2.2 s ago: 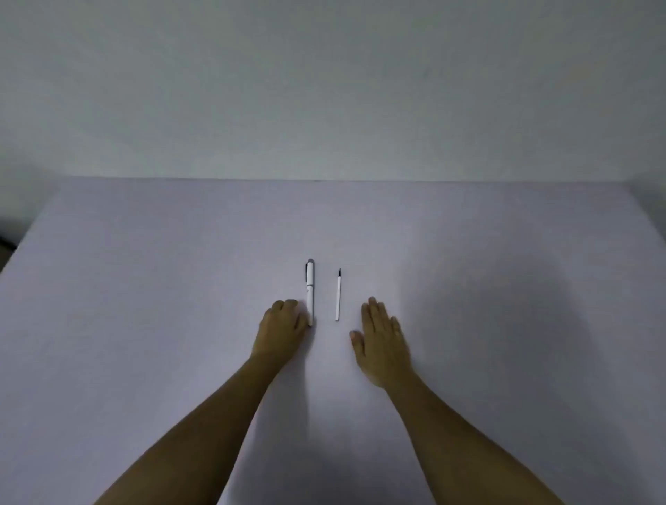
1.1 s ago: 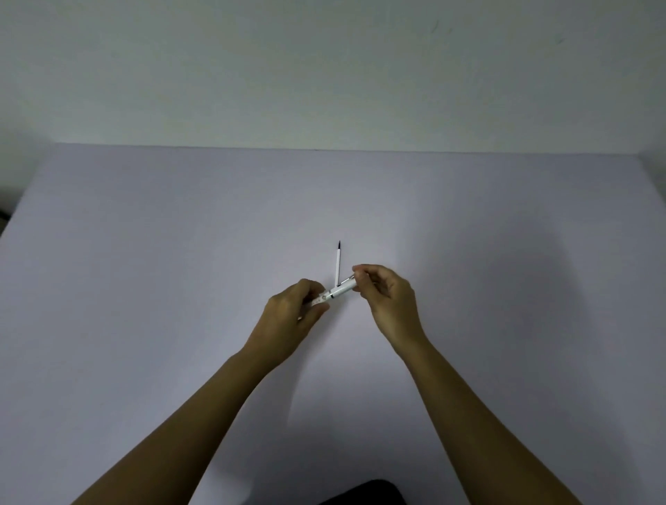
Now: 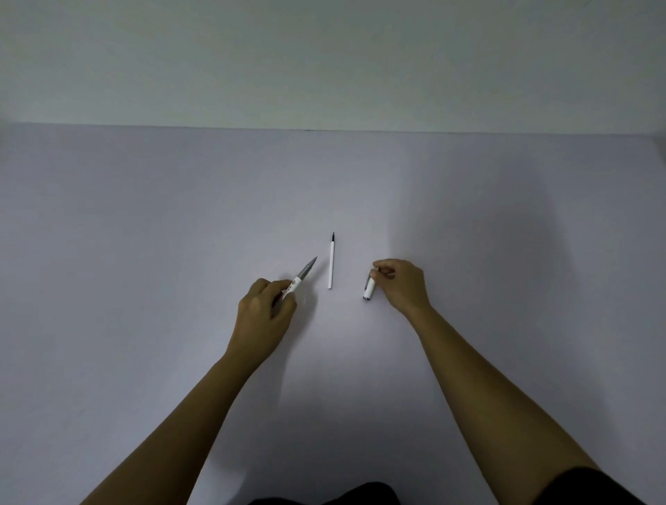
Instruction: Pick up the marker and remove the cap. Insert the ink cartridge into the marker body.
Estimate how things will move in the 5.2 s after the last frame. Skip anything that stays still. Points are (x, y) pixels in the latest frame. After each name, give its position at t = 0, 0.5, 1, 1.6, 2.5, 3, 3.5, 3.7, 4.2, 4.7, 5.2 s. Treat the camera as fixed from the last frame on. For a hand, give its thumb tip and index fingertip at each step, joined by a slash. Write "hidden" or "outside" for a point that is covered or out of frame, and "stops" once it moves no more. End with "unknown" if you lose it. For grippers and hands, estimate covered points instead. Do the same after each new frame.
white marker body: (286, 293) (293, 289) (305, 281) (308, 279) (307, 283) (310, 282) (307, 280) (311, 278) (307, 279) (297, 278) (294, 268)
metal marker tip section: (308, 267) (318, 267) (335, 270) (341, 267) (347, 266) (347, 268) (349, 254) (352, 250) (347, 253) (394, 234) (380, 284)
left hand: (286, 294)/(290, 288) (294, 292)/(299, 283) (304, 286)/(302, 280) (309, 289)/(305, 279) (306, 291)/(304, 279) (306, 291)/(307, 280) (310, 285)/(311, 279) (314, 284)/(315, 278) (307, 285)/(310, 278) (300, 282)/(303, 278) (294, 274)/(297, 272)
right hand: (375, 272)/(376, 266) (365, 248)/(363, 237) (333, 274)/(331, 274) (331, 260)/(334, 270) (334, 276)/(335, 251) (339, 255)/(342, 272) (347, 274)/(342, 243) (340, 264)/(342, 254) (342, 256)/(343, 250) (389, 243)/(396, 240) (376, 280)/(388, 278)

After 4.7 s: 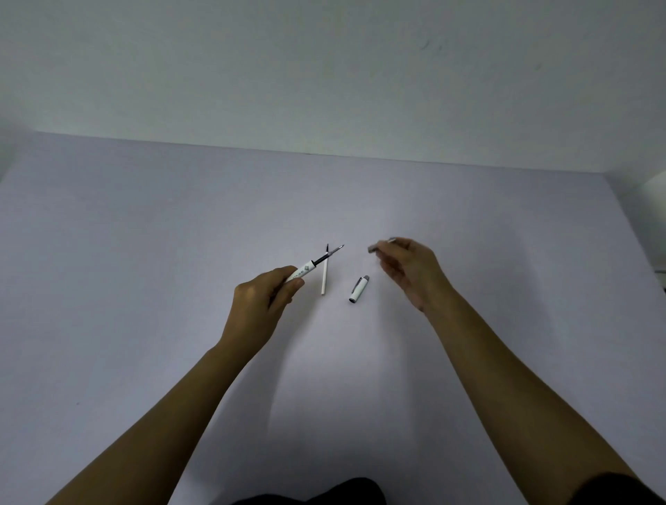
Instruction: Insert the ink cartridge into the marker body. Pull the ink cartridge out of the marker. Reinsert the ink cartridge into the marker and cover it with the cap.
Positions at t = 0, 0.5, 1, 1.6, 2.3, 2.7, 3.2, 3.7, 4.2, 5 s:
white marker body: (296, 275) (293, 267) (299, 267) (286, 263) (271, 257) (267, 266) (294, 272) (304, 263) (298, 261) (298, 283)
metal marker tip section: (381, 245) (368, 293) (370, 295) (372, 296) (372, 296) (372, 296) (372, 296) (372, 296) (369, 292) (372, 254)
white ink cartridge: (325, 271) (325, 271) (325, 271) (325, 271) (316, 266) (304, 236) (332, 227) (332, 242) (324, 237) (327, 267)
clear ink cartridge with black and yellow band: (324, 257) (319, 250) (326, 247) (344, 261) hidden hidden (340, 274) stops
left hand: (298, 279)/(300, 276) (293, 272)/(296, 271) (301, 272)/(303, 271) (286, 267)/(288, 270) (272, 261)/(274, 262) (268, 268)/(271, 265) (293, 273)/(298, 267) (292, 274)/(295, 273) (286, 271)/(291, 271) (287, 287)/(290, 290)
right hand: (376, 250)/(383, 247) (364, 288)/(376, 287) (331, 253)/(322, 248) (339, 249)/(347, 248) (318, 260)/(325, 252) (308, 233)/(305, 231) (334, 222)/(334, 218) (326, 241)/(319, 251) (371, 289)/(381, 292) (374, 256)/(374, 244)

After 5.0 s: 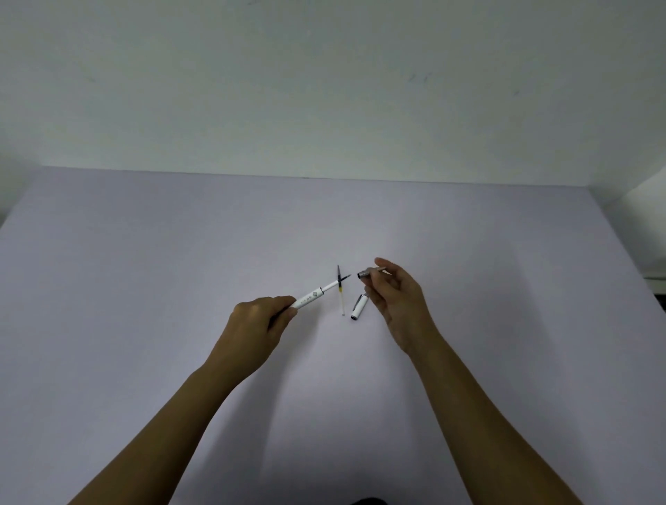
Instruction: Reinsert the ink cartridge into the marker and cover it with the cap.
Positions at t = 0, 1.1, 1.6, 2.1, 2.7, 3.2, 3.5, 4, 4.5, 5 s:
metal marker tip section: (371, 272) (340, 290) (336, 285) (344, 287) (342, 289) (341, 287) (339, 288) (342, 289) (342, 288) (337, 278)
right hand: (373, 273)/(373, 263) (340, 295)/(340, 296) (342, 282)/(339, 291) (335, 296)/(341, 292) (335, 297)/(336, 292) (341, 284)/(346, 297) (340, 286)/(346, 303) (341, 285)/(343, 293) (342, 286)/(340, 289) (377, 272)/(379, 272)

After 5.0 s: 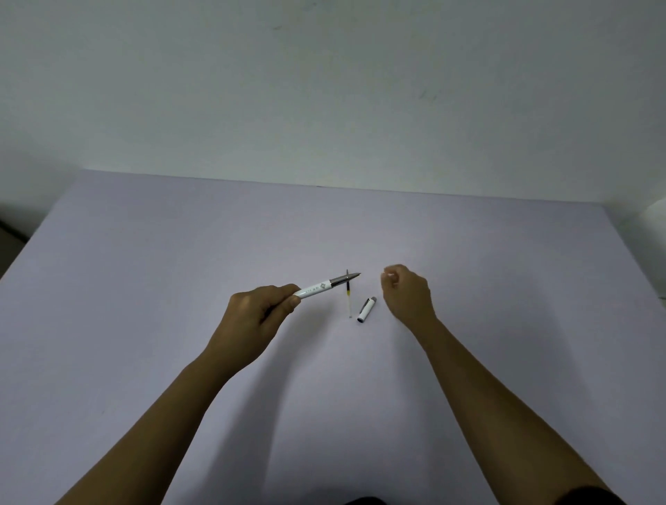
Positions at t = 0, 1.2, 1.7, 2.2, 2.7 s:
white marker body: (308, 292) (294, 290) (297, 282) (302, 287) (317, 300)
white marker cap with clip: (366, 309) (369, 253) (348, 256) (330, 259) (317, 272)
metal marker tip section: (346, 278) (328, 275) (325, 267) hidden hidden
left hand: (295, 296)/(295, 305) (282, 297)/(281, 307) (284, 290)/(285, 301) (295, 300)/(292, 308) (316, 304)/(312, 321)
right hand: (385, 276)/(387, 276) (372, 252)/(378, 239) (354, 252)/(354, 237) (335, 251)/(335, 238) (363, 317)/(376, 300)

